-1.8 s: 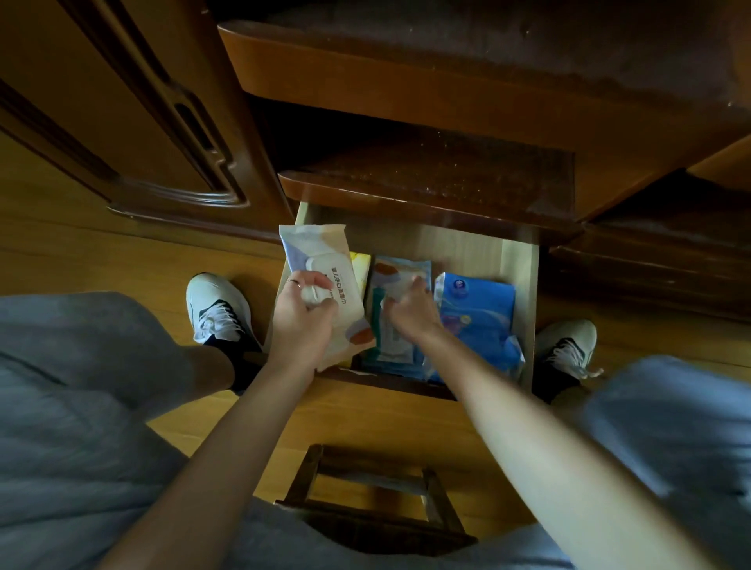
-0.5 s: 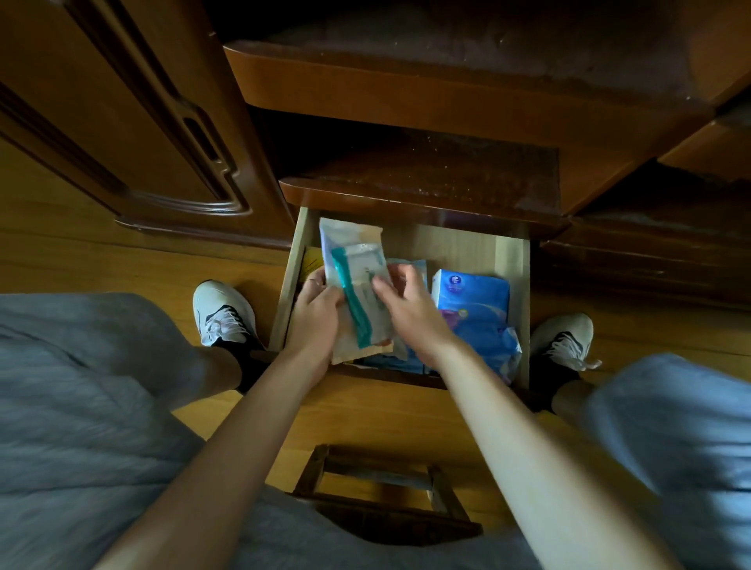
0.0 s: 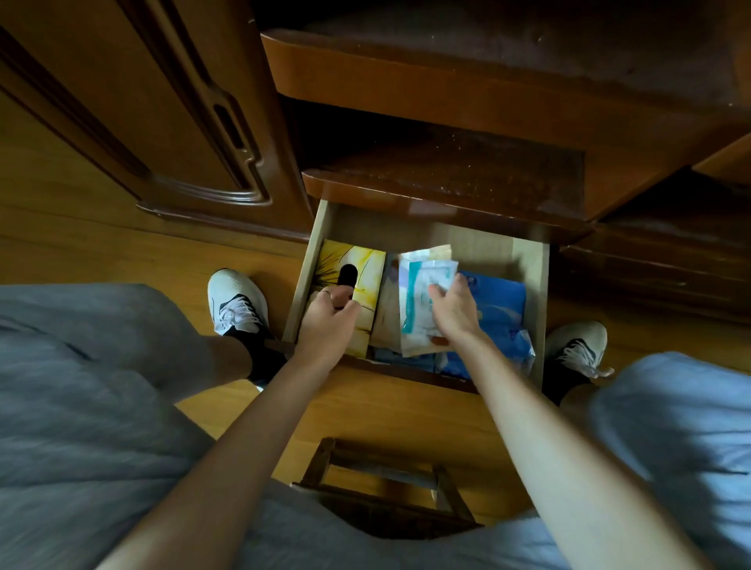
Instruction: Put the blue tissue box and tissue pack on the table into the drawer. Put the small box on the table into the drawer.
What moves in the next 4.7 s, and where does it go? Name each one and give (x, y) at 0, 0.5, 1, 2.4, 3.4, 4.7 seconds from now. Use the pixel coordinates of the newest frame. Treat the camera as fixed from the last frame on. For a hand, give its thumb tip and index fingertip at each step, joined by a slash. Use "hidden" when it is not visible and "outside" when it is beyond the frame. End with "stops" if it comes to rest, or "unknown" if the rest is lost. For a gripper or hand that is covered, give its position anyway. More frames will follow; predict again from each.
beige wet wipes pack: (425, 300) (393, 345) stops
teal and white wipes pack: (426, 297) (406, 310) (416, 318) stops
left hand: (353, 300)/(350, 283) (343, 307)/(344, 287) (353, 301)/(355, 283) (378, 306)/(368, 277) outside outside
right hand: (435, 280)/(444, 282) (402, 278)/(431, 248) (388, 304)/(402, 281) (430, 268)/(431, 234) outside outside

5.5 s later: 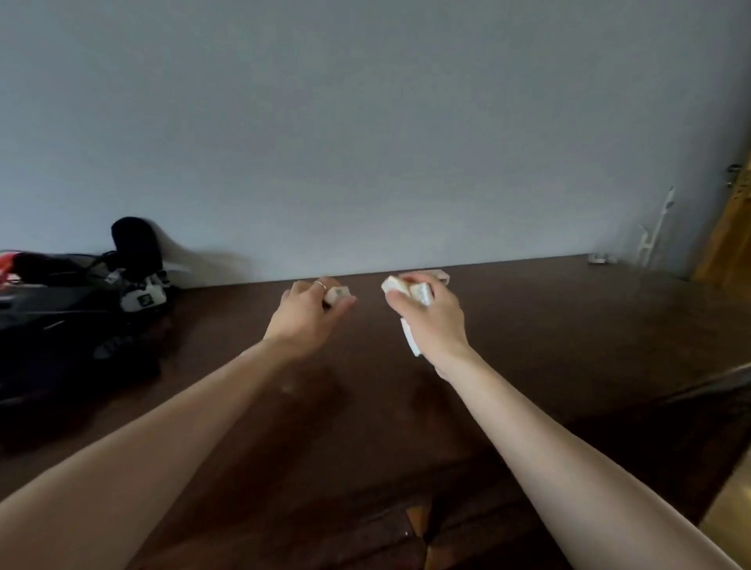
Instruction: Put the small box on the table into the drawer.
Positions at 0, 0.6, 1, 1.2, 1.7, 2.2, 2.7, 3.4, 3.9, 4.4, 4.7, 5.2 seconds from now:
cartoon-printed pocket tissue pack: (411, 336) outside outside outside outside outside outside outside outside outside outside outside
white and yellow pocket tissue pack: (405, 289) outside outside outside outside outside outside outside outside outside outside outside
cream pocket tissue pack: (337, 295) outside outside outside outside outside outside outside outside outside outside outside
left hand: (351, 292)/(340, 300) outside outside outside outside outside outside outside outside outside outside outside
right hand: (389, 290)/(398, 277) outside outside outside outside outside outside outside outside outside outside outside

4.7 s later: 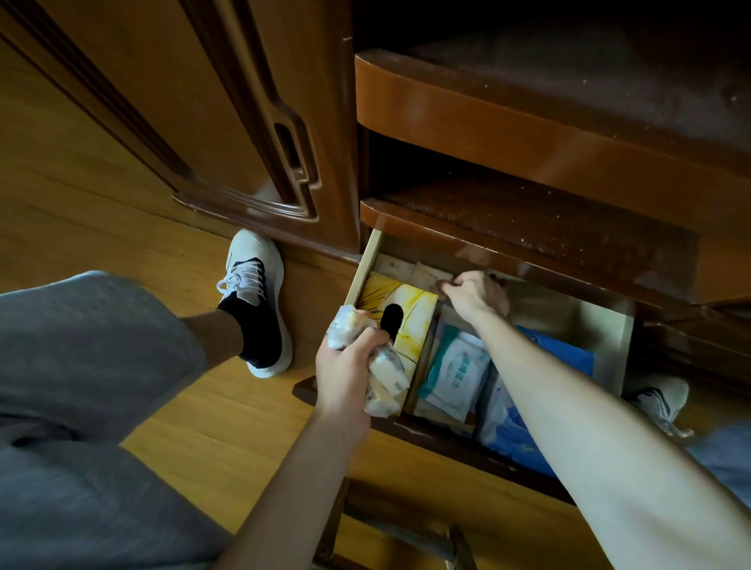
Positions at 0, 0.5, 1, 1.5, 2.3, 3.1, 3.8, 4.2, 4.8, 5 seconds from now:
cartoon-printed pocket tissue pack: (388, 370) (390, 360) (430, 267) (394, 266) (392, 267) (392, 267) (392, 267) (392, 267) hidden hidden
white and yellow pocket tissue pack: (346, 327) (339, 324) (329, 327) (344, 324) (417, 302) (437, 274) (439, 280) stops
cream pocket tissue pack: (380, 401) (381, 395) (372, 392) (378, 393) (391, 390) (385, 368) (374, 334) (422, 272) (399, 265) (399, 265)
left hand: (389, 335)/(377, 323) (368, 318)/(363, 314) (358, 317)/(355, 317) (370, 317)/(362, 313) (396, 341)/(402, 351) (388, 340)/(390, 332) (363, 319)/(367, 321) (347, 329)/(346, 314) (374, 356)/(343, 316) (379, 367)/(345, 325)
right hand: (442, 282)/(449, 295) (396, 339)/(388, 321) (437, 267)/(450, 269) (416, 266)/(413, 256) (427, 306)/(427, 298) (436, 275)/(452, 261) (384, 357)/(383, 327) (432, 276)/(436, 283) (403, 274)/(418, 289) (411, 303)/(420, 288)

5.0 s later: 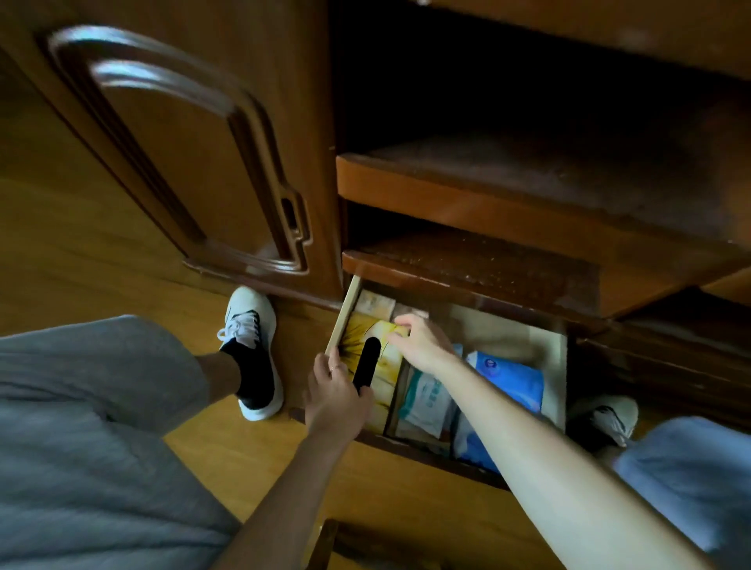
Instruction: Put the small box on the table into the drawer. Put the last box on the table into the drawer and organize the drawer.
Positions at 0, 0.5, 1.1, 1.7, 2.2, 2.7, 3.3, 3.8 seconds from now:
white cartoon-printed small box: hidden outside outside outside outside outside (620, 286) (461, 354)
left hand: (362, 384)/(332, 351) (518, 287)/(527, 252) outside outside outside outside (586, 231)/(569, 226) (366, 350)/(369, 347)
right hand: (386, 330)/(393, 319) (553, 333)/(548, 322) outside outside outside outside (580, 323)/(618, 225) (459, 361)/(472, 347)

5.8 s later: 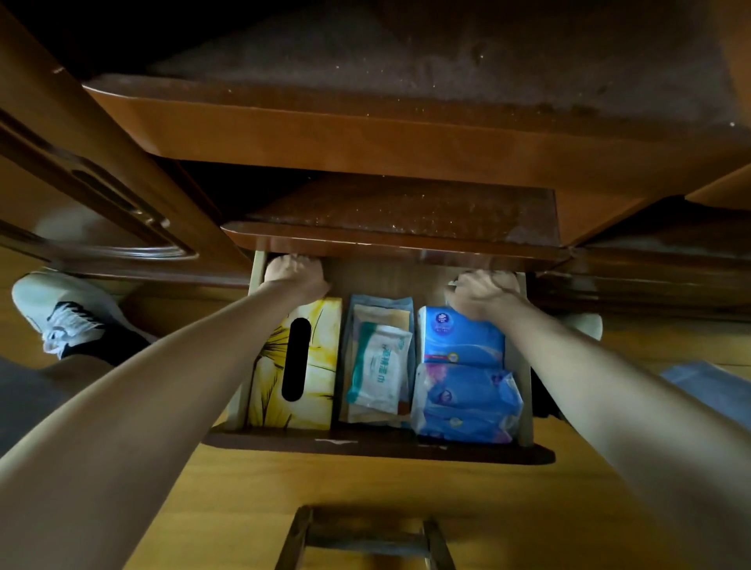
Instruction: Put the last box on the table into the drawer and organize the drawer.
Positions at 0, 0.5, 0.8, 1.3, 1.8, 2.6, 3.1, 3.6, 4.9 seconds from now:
white cartoon-printed small box: hidden (452, 292) (478, 293) stops
cartoon-printed pocket tissue pack: hidden hidden hidden hidden (372, 286) (397, 299) (391, 291) hidden hidden
cream pocket tissue pack: hidden hidden hidden (292, 268) (374, 275) (412, 278) (397, 276) (437, 284) (442, 289)
left hand: (330, 279)/(315, 268) (328, 279)/(309, 273) (321, 289)/(309, 263) (281, 312)/(269, 270) (317, 297)/(316, 271) (416, 271)/(391, 269) (393, 262)/(379, 265) (435, 274)/(418, 277) (442, 289)/(424, 278)

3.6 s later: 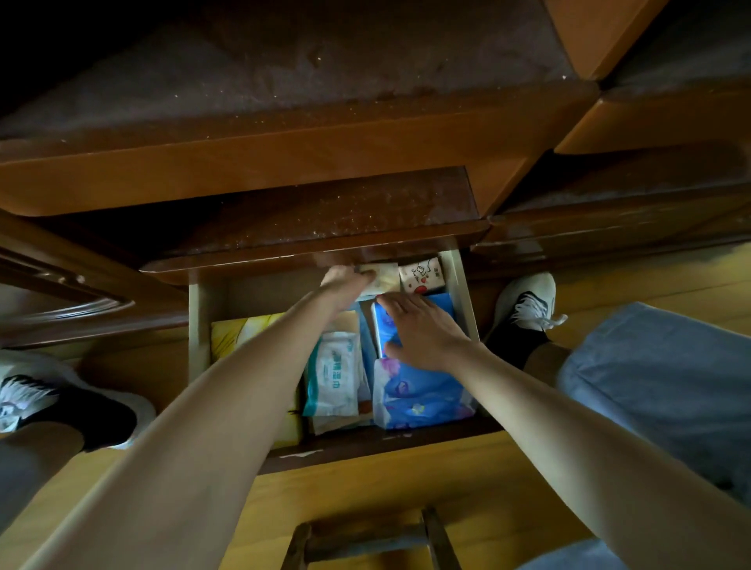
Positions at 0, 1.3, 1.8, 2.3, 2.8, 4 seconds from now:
wooden drawer: (338, 362) (338, 362) (338, 362) (343, 356) (333, 300) (331, 270)
left hand: (376, 269)/(363, 275) (387, 283)/(370, 275) (363, 300)/(358, 282) (288, 473)/(291, 417) (271, 395)/(268, 343) (250, 289)/(246, 247)
right hand: (386, 340)/(380, 293) (421, 286)/(419, 268) (417, 306)/(412, 289) (386, 454)/(379, 414) (385, 376)/(379, 331) (379, 268)/(382, 231)

